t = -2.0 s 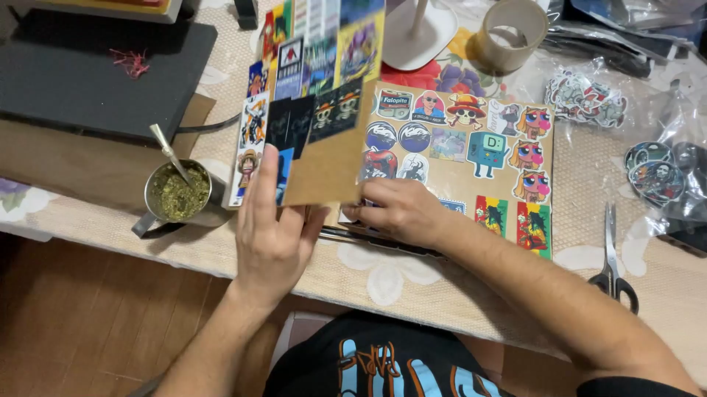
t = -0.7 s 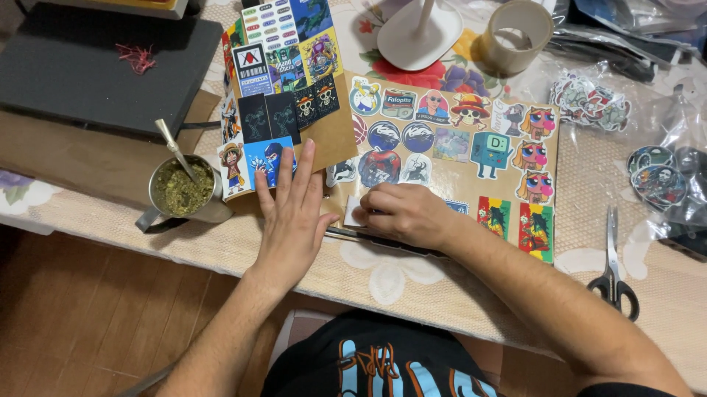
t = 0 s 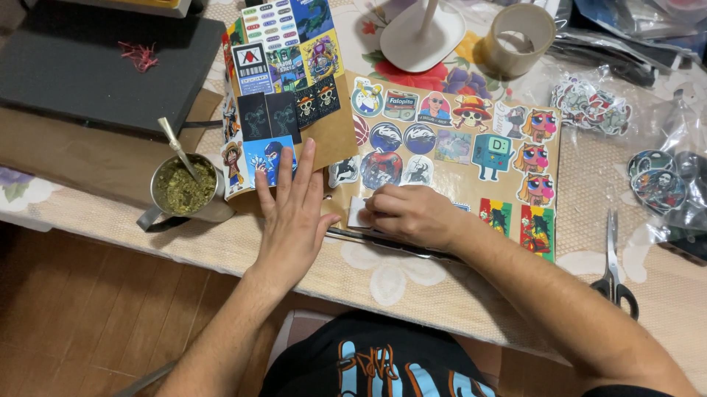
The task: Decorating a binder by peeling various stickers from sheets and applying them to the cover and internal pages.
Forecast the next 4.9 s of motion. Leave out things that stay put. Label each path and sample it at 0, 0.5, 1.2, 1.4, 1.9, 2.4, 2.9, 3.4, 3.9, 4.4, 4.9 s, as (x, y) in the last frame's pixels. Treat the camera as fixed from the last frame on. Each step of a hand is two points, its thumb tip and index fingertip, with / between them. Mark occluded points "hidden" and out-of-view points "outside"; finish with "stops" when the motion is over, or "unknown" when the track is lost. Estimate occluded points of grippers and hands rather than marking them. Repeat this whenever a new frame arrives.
sticker-covered cardboard binder page: (287, 94) (287, 95) (348, 111) (391, 152) (433, 172) stops
die-cut character sticker with white backing: (359, 213) (368, 214) (512, 274) (540, 281) (532, 256) (509, 202) (485, 163) (487, 168) (482, 174) (477, 176) (487, 173)
left hand: (338, 215)/(325, 178) (336, 216)/(325, 179) (379, 217)/(379, 201) (393, 263)/(430, 246) (470, 301)/(483, 288) (463, 175)/(486, 170) (476, 179)/(479, 169) (475, 172)/(487, 174) (471, 168)/(482, 175) (463, 169)/(473, 174) (474, 162)/(481, 164)
right hand: (366, 223)/(373, 222) (376, 224)/(386, 225) (531, 250)/(538, 258) (549, 268)/(579, 266) (554, 251)/(580, 248) (527, 186)/(544, 197) (480, 177)/(493, 165) (484, 181)/(488, 177) (482, 181)/(480, 183) (476, 182)/(477, 184) (480, 185)/(505, 176)

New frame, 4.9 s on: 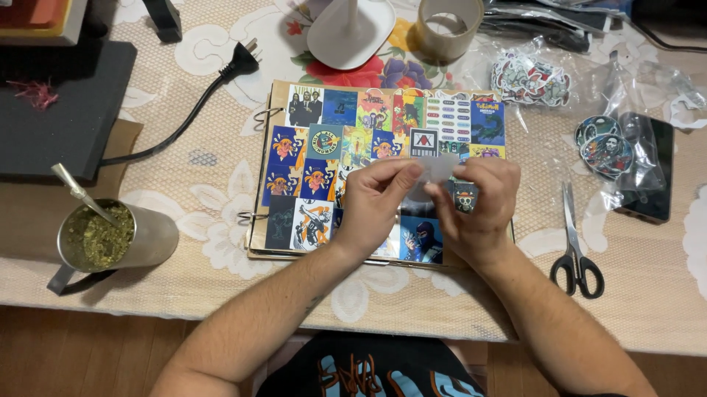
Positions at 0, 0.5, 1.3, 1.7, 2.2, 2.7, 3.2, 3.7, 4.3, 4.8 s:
die-cut character sticker with white backing: (435, 171) (430, 161) (434, 179) (432, 171) (430, 170) (415, 157) (444, 189) (449, 202) (446, 200) (442, 206)
left hand: (420, 162)/(428, 162) (426, 175)/(427, 174) (426, 187)/(427, 187) (422, 177)/(426, 185) (420, 173)/(426, 184) (396, 159)/(407, 165) (469, 215)/(435, 204) (445, 201)/(422, 231) (433, 207)/(418, 228) (436, 221)/(425, 223)
right hand: (430, 184)/(454, 172) (423, 184)/(440, 175) (431, 185)/(441, 187) (438, 179)/(436, 185) (440, 177)/(435, 186) (486, 164)/(469, 190) (449, 200)/(450, 198) (463, 203)/(458, 208) (462, 230)/(466, 202) (444, 207)/(454, 211)

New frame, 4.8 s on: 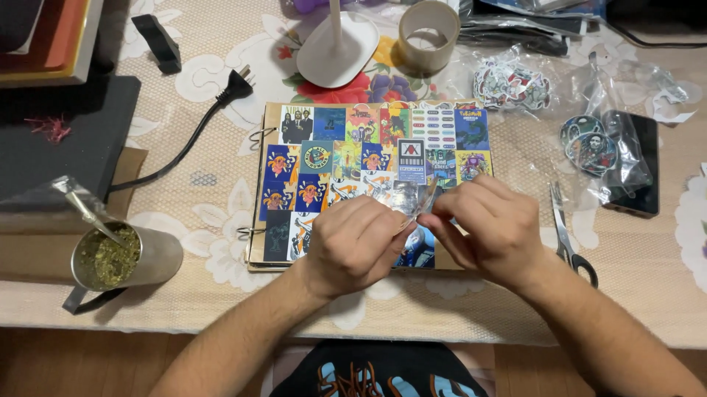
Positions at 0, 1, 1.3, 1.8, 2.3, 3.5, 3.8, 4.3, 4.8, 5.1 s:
die-cut character sticker with white backing: (420, 211) (407, 206) (404, 210) (394, 213) (391, 212) (367, 193) (360, 186) (354, 187) (348, 191) (363, 185)
left hand: (411, 224)/(404, 227) (392, 204)/(373, 239) (403, 209)/(387, 239) (384, 207)/(369, 244) (380, 205)/(372, 242) (354, 187)/(361, 211) (359, 196)/(355, 180) (360, 188)/(349, 177) (346, 190)/(352, 185) (360, 195)/(358, 165)
right hand: (422, 211)/(433, 215) (420, 234)/(446, 216) (416, 211)/(422, 214) (419, 206)/(416, 215) (421, 206)/(420, 213) (445, 199)/(430, 210) (446, 223)/(446, 234) (559, 196)/(551, 173) outside outside

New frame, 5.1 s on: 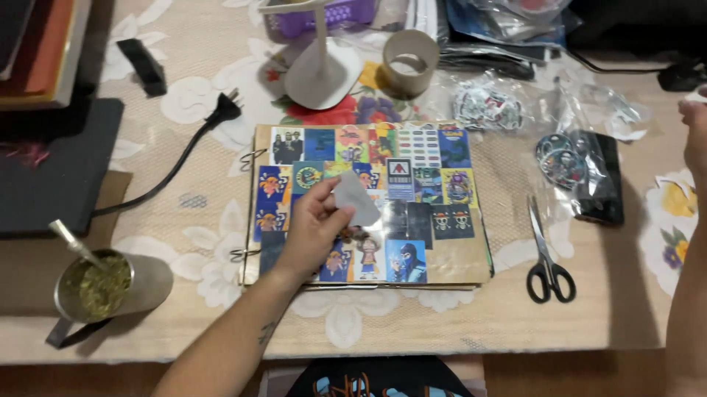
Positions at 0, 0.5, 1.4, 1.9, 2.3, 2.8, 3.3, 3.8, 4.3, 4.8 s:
die-cut character sticker with white backing: (356, 198) (342, 197) (388, 246) (395, 253) stops
black-handled scissors: (544, 257) (544, 257) (544, 257) (544, 257) (544, 257) (544, 257) (544, 257) (544, 257) (544, 257) (547, 275)
small piece of clear tape: hidden hidden hidden hidden hidden hidden (396, 103) (453, 200) (437, 220) (455, 221)
left hand: (354, 209)/(350, 179) (347, 204)/(333, 172) (385, 252)/(394, 235) (339, 145)/(328, 106) (295, 10)/(307, 11) (284, 6)/(295, 19) (322, 46)/(375, 56) (457, 195)/(449, 192) (432, 224)/(429, 214) (451, 220)/(433, 216)
right hand: (689, 99)/(695, 90) (353, 12)/outside (355, 21)/outside outside/(365, 5) outside/(357, 6) outside (407, 111)/(443, 125) (458, 201)/(492, 196) (543, 288)/(559, 266) (554, 305)/(562, 266)

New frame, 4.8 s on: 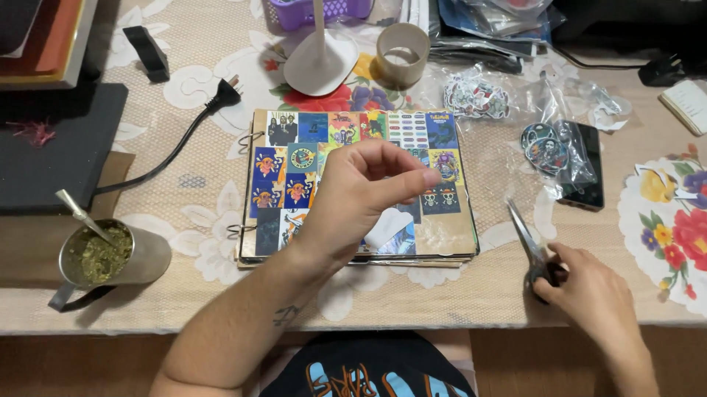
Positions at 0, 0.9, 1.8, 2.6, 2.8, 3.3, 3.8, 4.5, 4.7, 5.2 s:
black-handled scissors: (535, 257) (488, 250) (484, 241) (520, 217) (512, 212) (504, 197) stops
small piece of clear tape: (441, 179) (484, 162) (478, 159) (406, 181) (385, 205) (394, 235) (395, 245) (398, 256) stops
left hand: (437, 177)/(422, 175) (474, 159)/(469, 157) (466, 156)/(456, 149) (405, 181)/(372, 137) (383, 204)/(348, 162) (385, 238)/(349, 191) (388, 250)/(344, 190) (384, 350)/(383, 352) (386, 359)/(383, 362) (390, 255)/(326, 185)
right hand: (540, 285)/(549, 248) (445, 283)/(472, 250) (440, 267)/(468, 240) (524, 244)/(522, 214) (527, 233)/(529, 236) (406, 239)/(412, 233) (405, 244)/(408, 246) (400, 249)/(401, 255) (400, 252)/(401, 259) (403, 255)/(411, 265)

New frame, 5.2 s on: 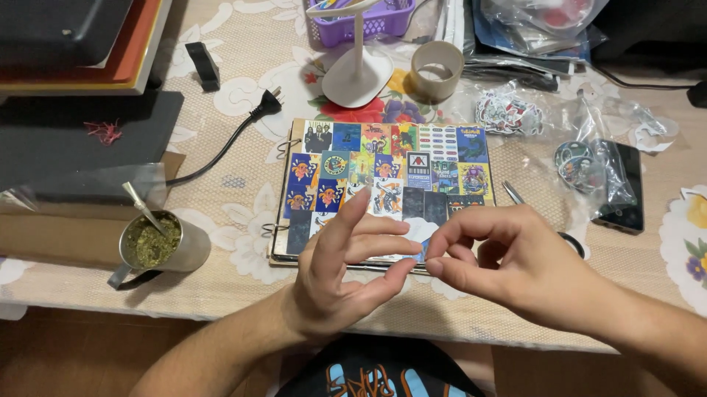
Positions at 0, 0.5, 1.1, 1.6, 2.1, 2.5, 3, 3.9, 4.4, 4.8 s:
die-cut character sticker with white backing: (419, 230) (419, 230) (419, 230) (419, 230) (409, 235) (408, 236) (408, 236) (444, 289) (476, 232) (463, 238)
left hand: (414, 263)/(359, 193) (414, 260)/(374, 165) (414, 264)/(414, 246) (419, 268)/(365, 181) (395, 248)/(383, 192) (403, 264)/(393, 198) (403, 267)/(389, 199) (430, 285)/(398, 220) (469, 230)/(494, 163) (433, 226)/(433, 163)
right hand: (426, 264)/(434, 275) (431, 274)/(430, 263) (438, 278)/(440, 264) (436, 266)/(429, 259) (423, 239)/(420, 236) (423, 254)/(420, 238) (425, 256)/(414, 236) (452, 276)/(449, 273) (492, 239)/(494, 229) (487, 239)/(491, 212)

